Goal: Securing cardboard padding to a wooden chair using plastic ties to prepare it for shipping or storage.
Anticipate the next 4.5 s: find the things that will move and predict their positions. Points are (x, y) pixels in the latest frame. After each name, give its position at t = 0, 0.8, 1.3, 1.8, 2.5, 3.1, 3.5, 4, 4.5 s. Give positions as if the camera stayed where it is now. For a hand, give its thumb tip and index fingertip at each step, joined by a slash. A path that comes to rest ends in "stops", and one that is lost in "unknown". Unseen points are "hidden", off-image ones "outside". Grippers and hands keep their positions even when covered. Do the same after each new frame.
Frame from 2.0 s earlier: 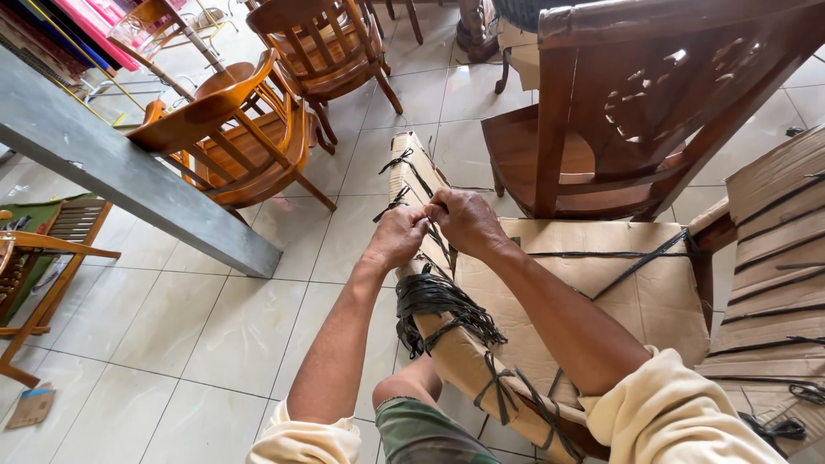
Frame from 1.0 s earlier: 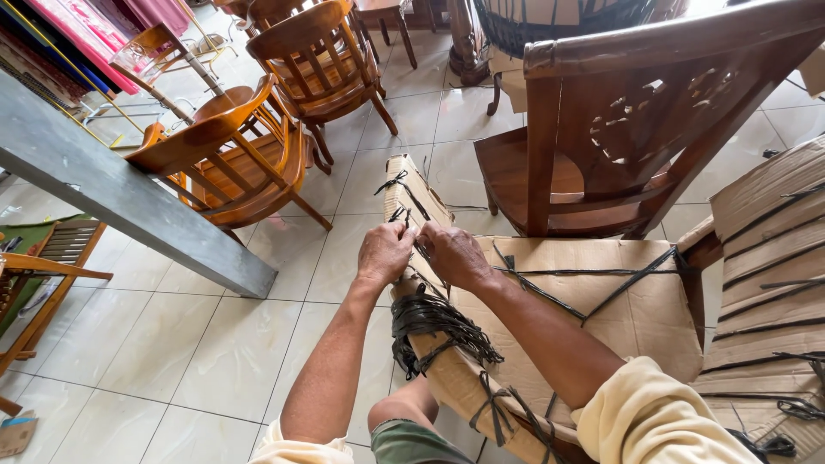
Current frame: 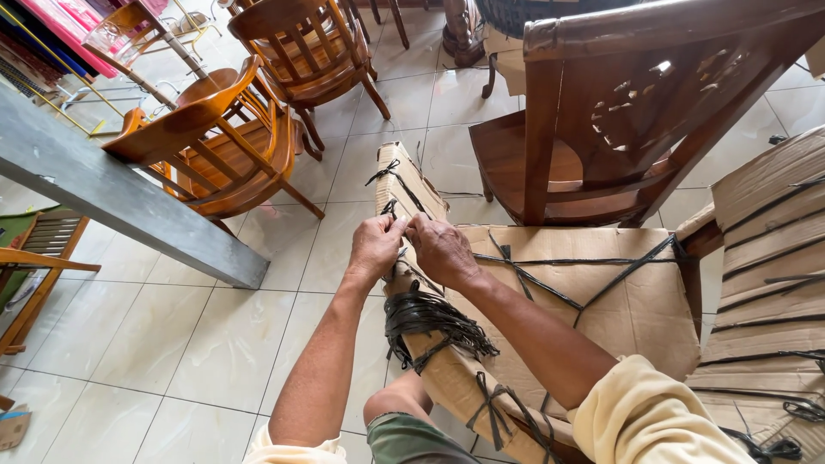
left hand: (403, 219)/(403, 235) (404, 220)/(401, 237) (399, 218)/(399, 237) (397, 214)/(398, 233) (372, 218)/(373, 213) (395, 243)/(387, 242) (360, 243)/(353, 243) (386, 234)/(392, 239) (393, 224)/(383, 228)
right hand: (408, 229)/(415, 228) (412, 232)/(414, 228) (403, 233)/(414, 232) (407, 236)/(409, 233) (407, 240)/(405, 249) (404, 234)/(409, 239) (413, 232)/(420, 243) (416, 239)/(423, 252) (417, 237)/(425, 249)

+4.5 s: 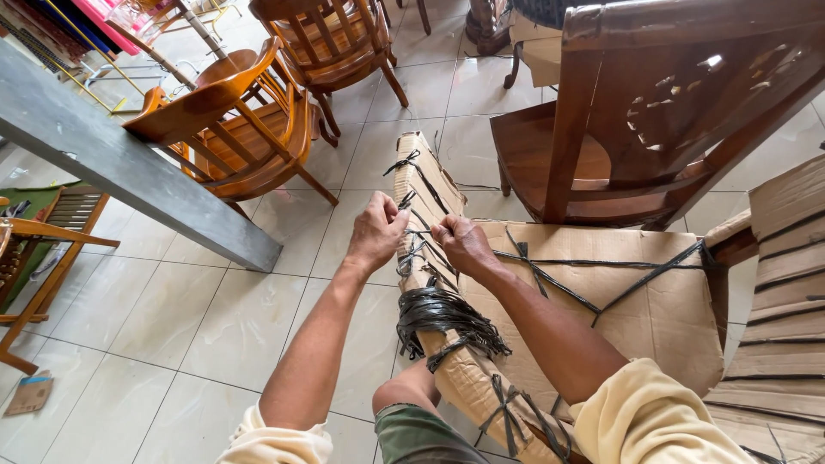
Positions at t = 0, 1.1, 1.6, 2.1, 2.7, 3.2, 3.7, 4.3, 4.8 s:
left hand: (408, 210)/(398, 214) (407, 216)/(410, 229) (425, 235)/(425, 233) (421, 224)/(419, 226) (412, 230)/(402, 224) (418, 228)/(419, 221) (420, 236)/(419, 228) (412, 227)/(413, 222) (408, 234)/(400, 226)
right hand: (432, 225)/(438, 237) (428, 225)/(434, 236) (428, 219)/(433, 228) (425, 229)/(428, 234) (421, 241)/(424, 252) (429, 225)/(421, 233) (420, 231)/(413, 226) (419, 229)/(421, 227) (427, 231)/(424, 229)

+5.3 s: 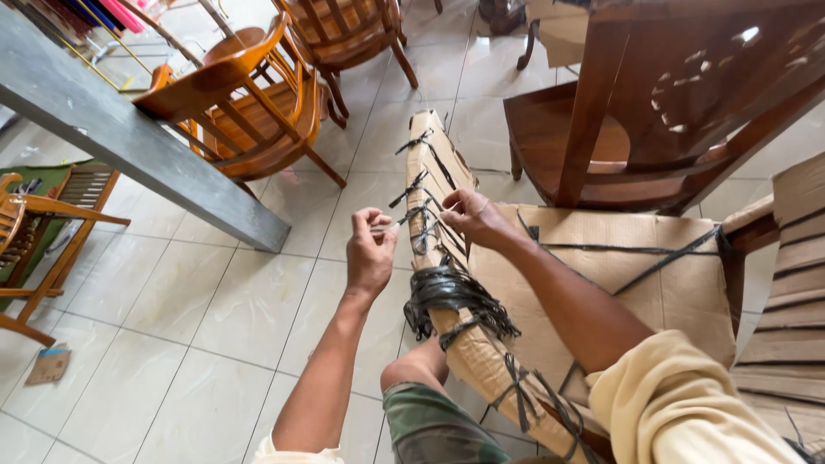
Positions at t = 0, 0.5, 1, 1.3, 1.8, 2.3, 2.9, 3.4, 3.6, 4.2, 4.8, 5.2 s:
black plastic tie: hidden hidden (435, 243) (439, 184) (490, 160) (491, 171) (596, 116) (492, 236) (483, 254) (485, 232) (483, 199) (452, 153)
left hand: (396, 229)/(383, 218) (385, 268)/(392, 262) (414, 249)/(392, 220) (382, 233)/(393, 249) (322, 274)/(333, 292) (308, 294)/(325, 307) (333, 273)/(344, 276) (425, 262)/(434, 266) (454, 262)/(466, 267) (417, 219)/(422, 222) (414, 151)/(420, 159) (425, 139)/(430, 147)
right hand: (442, 215)/(445, 214) (462, 279)/(457, 270) (439, 227)/(439, 236) (494, 143)/(493, 168) (671, 32)/(647, 67) (688, 39)/(661, 72) (779, 44)/(738, 57) (497, 242)/(492, 246) (481, 261)/(476, 260) (500, 227)/(503, 236) (503, 177)/(507, 191) (463, 163)/(470, 170)

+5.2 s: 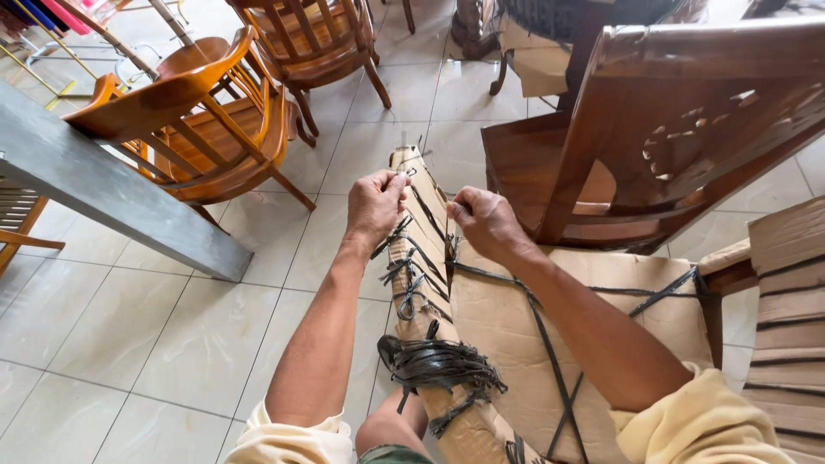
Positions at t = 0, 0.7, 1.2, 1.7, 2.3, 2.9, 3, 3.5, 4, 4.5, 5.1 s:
black plastic tie: (436, 193) (423, 207) (425, 210) (423, 214) (417, 219) (402, 213) (401, 215) (398, 209) (392, 221) (399, 211) (396, 212)
left hand: (406, 178)/(412, 186) (418, 207)/(426, 211) (424, 200)/(425, 218) (420, 199)/(417, 218) (416, 197)/(414, 219) (395, 195)/(388, 211) (394, 194)/(386, 210) (395, 184)/(395, 203) (387, 187)/(384, 191) (398, 213)/(390, 217) (369, 203)/(372, 216)
right hand: (448, 206)/(455, 212) (418, 199)/(426, 201) (423, 176)/(420, 178) (427, 208)/(430, 212) (424, 218)/(427, 211) (415, 209)/(416, 215) (413, 214)/(416, 217) (401, 214)/(404, 199) (400, 224)/(395, 223) (403, 207)/(403, 214) (426, 214)/(427, 227)

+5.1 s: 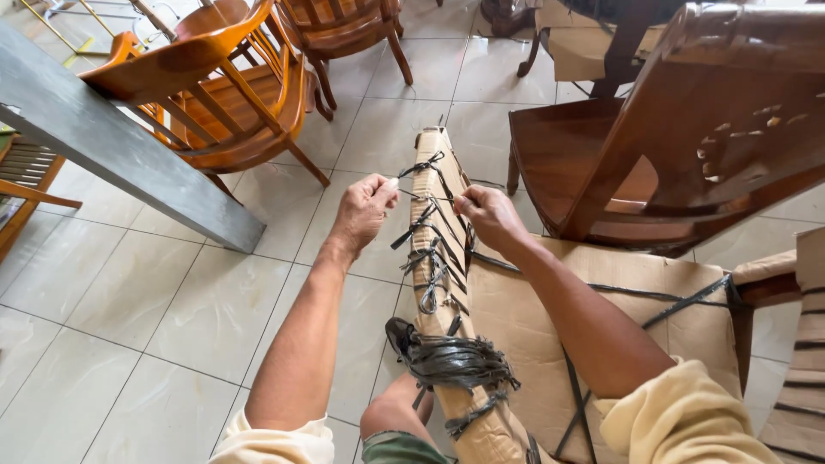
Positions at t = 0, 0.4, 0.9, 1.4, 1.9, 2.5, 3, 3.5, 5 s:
left hand: (398, 187)/(401, 202) (435, 191)/(440, 195) (436, 192)/(435, 192) (428, 183)/(425, 188) (428, 199)/(429, 189) (408, 184)/(402, 172) (413, 180)/(403, 193) (381, 164)/(387, 189) (435, 191)/(439, 189)
right hand: (458, 203)/(458, 216) (449, 190)/(451, 200) (439, 188)/(436, 198) (431, 194)/(431, 187) (432, 192)/(435, 191) (443, 183)/(433, 179) (443, 213)/(444, 212) (443, 200)/(446, 205) (444, 190)/(450, 193)

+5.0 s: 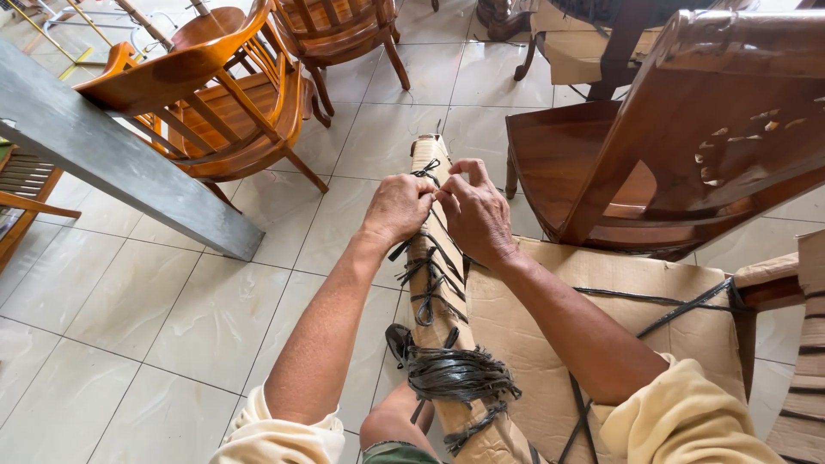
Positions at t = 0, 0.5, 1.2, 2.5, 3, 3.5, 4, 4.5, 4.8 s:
black plastic tie: (434, 196) (433, 198) (425, 206) (430, 216) (420, 211) stops
left hand: (433, 193)/(436, 191) (432, 191)/(430, 200) (414, 192)/(413, 183) (427, 209)/(428, 188) (388, 226)/(365, 206) outside/(364, 440) (392, 461)/(362, 434) (451, 434)/(365, 375) (412, 416)/(378, 368)
right hand: (441, 193)/(447, 195) (441, 192)/(445, 196) (436, 205)/(437, 211) (430, 198)/(427, 203) (464, 214)/(464, 203) (579, 383)/(568, 356) (616, 389)/(609, 367) (634, 381)/(623, 360) (637, 378)/(624, 356)

